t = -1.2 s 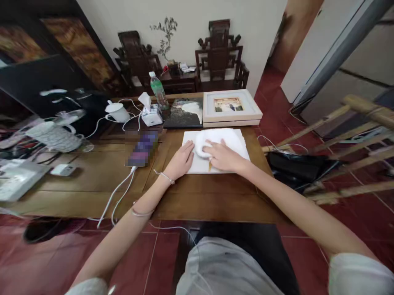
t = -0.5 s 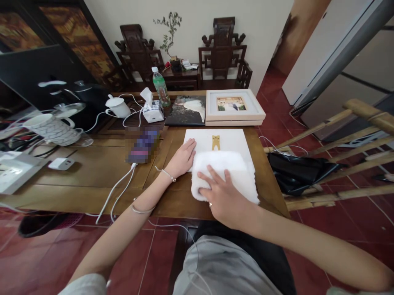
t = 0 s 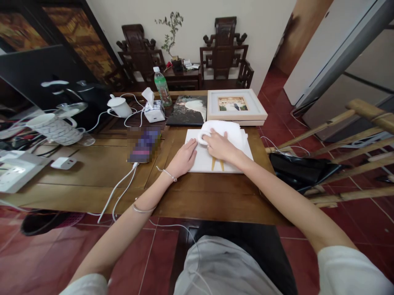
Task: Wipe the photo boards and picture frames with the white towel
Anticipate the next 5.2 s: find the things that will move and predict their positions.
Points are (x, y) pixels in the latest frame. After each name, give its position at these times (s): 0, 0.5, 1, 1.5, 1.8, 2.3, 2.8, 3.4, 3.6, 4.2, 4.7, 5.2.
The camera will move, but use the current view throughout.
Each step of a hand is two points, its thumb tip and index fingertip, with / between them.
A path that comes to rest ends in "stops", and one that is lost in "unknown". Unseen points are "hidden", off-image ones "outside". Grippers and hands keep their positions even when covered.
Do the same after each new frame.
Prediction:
white folded towel: (222, 136) (207, 159) (220, 135) (211, 130) (243, 135) (255, 163) (243, 131) (261, 171) (250, 151) (256, 162) (247, 143) (253, 159)
left hand: (197, 151)/(201, 142) (175, 133)/(187, 131) (197, 151)/(199, 143) stops
right hand: (212, 145)/(201, 141) (201, 177)/(189, 179) (211, 141)/(205, 142) (198, 128)/(195, 130) (239, 138)/(231, 141) (254, 175)/(246, 179) (241, 134)/(234, 134) (261, 185)/(253, 190) (249, 159)/(246, 162) (252, 178)/(247, 182) (245, 151)/(245, 154) (246, 177)/(236, 174)

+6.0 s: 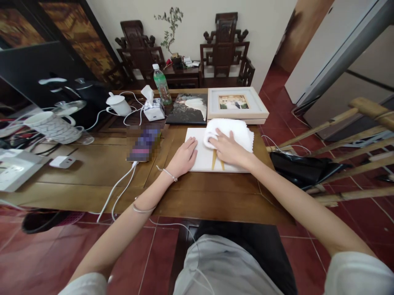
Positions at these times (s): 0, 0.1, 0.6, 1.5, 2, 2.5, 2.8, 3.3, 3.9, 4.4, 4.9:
white folded towel: (229, 136) (228, 143) (227, 169) (227, 165) (224, 133) (212, 162) (225, 148) (203, 129) (245, 132) (255, 161) (244, 129)
left hand: (197, 151)/(201, 142) (197, 150)/(201, 142) (197, 151)/(201, 142) (194, 151)/(200, 142) (197, 148)/(199, 139) (182, 135)/(190, 132) (196, 146)/(198, 138) (197, 150)/(201, 142) stops
right hand: (222, 150)/(208, 144) (224, 159)/(207, 155) (231, 186)/(212, 188) (225, 186)/(208, 186) (215, 144)/(204, 139) (211, 180)/(199, 186) (221, 161)/(210, 163) (195, 133)/(189, 136) (244, 137)/(234, 138) (261, 176)/(249, 181) (244, 136)/(237, 137)

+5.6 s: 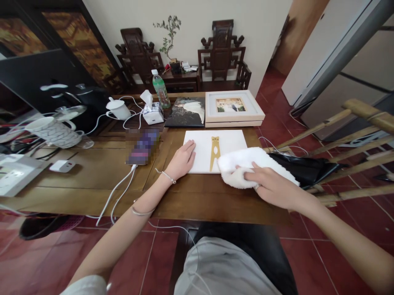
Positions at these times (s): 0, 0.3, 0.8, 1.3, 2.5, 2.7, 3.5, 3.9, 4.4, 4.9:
white folded towel: (254, 168) (245, 142) (243, 137) (253, 167) (227, 150) (225, 135) (226, 151) (208, 144) (223, 150) (198, 133)
left hand: (195, 152)/(197, 145) (195, 152)/(197, 145) (195, 153)/(198, 145) (194, 153)/(198, 145) (195, 153)/(199, 145) (195, 152)/(197, 144) (194, 152)/(197, 144) (185, 139)/(191, 133) (195, 148)/(199, 142) (195, 152)/(199, 145)
right hand: (260, 186)/(246, 189) (246, 153)/(241, 154) (241, 146)/(235, 147) (257, 179)/(243, 181) (227, 163)/(212, 163) (220, 148)/(207, 144) (223, 165)/(208, 165) (201, 162)/(191, 161) (220, 164)/(210, 169) (189, 134)/(186, 139)

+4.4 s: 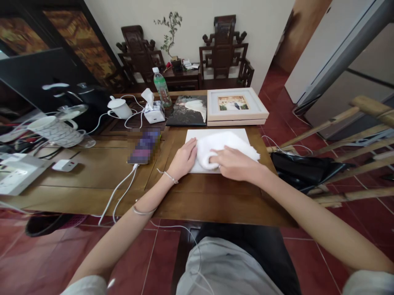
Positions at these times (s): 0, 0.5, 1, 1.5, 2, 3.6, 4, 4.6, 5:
white folded towel: (226, 150) (200, 132) (246, 135) (258, 168) (244, 131) (254, 151) (258, 164) (229, 150) (230, 162)
right hand: (223, 164)/(213, 169) (191, 134)/(188, 139) (246, 140)/(240, 141) (267, 185)/(249, 189) (242, 134)/(237, 137) (255, 156)/(250, 158) (262, 171)/(255, 175) (229, 169)/(209, 166) (228, 179)/(209, 179)

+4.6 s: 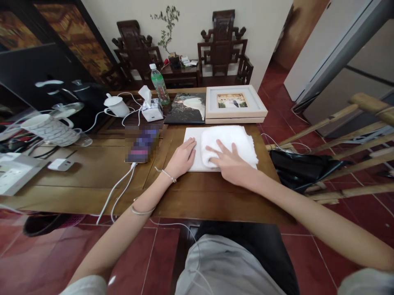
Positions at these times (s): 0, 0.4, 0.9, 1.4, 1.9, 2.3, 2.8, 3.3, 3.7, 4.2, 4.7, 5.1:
white folded towel: (228, 147) (229, 160) (223, 141) (227, 166) (219, 136) (214, 165) (215, 132) (214, 128) (250, 139) (251, 150) (244, 130) (260, 166)
left hand: (195, 150)/(200, 143) (195, 150)/(200, 143) (195, 150)/(200, 142) (195, 150)/(200, 143) (189, 139)/(193, 132) (181, 136)/(192, 131) (198, 151)/(203, 144) stops
right hand: (228, 167)/(208, 164) (227, 177)/(208, 177) (218, 157)/(202, 153) (223, 184)/(204, 185) (209, 150)/(197, 145) (210, 185)/(199, 191) (204, 140)/(197, 141) (205, 126)/(199, 129) (253, 151)/(242, 154) (255, 160)/(245, 164) (243, 133)/(235, 136) (263, 182)/(247, 186)

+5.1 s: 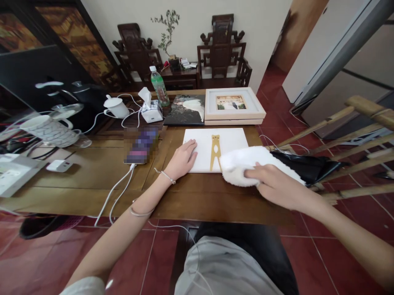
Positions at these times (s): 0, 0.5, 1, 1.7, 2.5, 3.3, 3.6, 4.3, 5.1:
white folded towel: (259, 167) (243, 134) (254, 170) (237, 134) (227, 158) (226, 171) (225, 158) (205, 165) (194, 132)
left hand: (196, 153)/(199, 145) (196, 153)/(199, 145) (196, 153)/(199, 145) (196, 153)/(198, 145) (196, 153)/(199, 145) (194, 153)/(199, 144) (195, 153)/(199, 144) (174, 133)/(187, 128) (194, 152)/(200, 148)
right hand: (261, 183)/(245, 187) (243, 144)/(232, 145) (257, 192)/(237, 192) (228, 143)/(217, 134) (226, 174)/(206, 173) (216, 192)/(205, 191) (221, 174)/(204, 172) (194, 186)/(186, 187) (182, 140)/(178, 143)

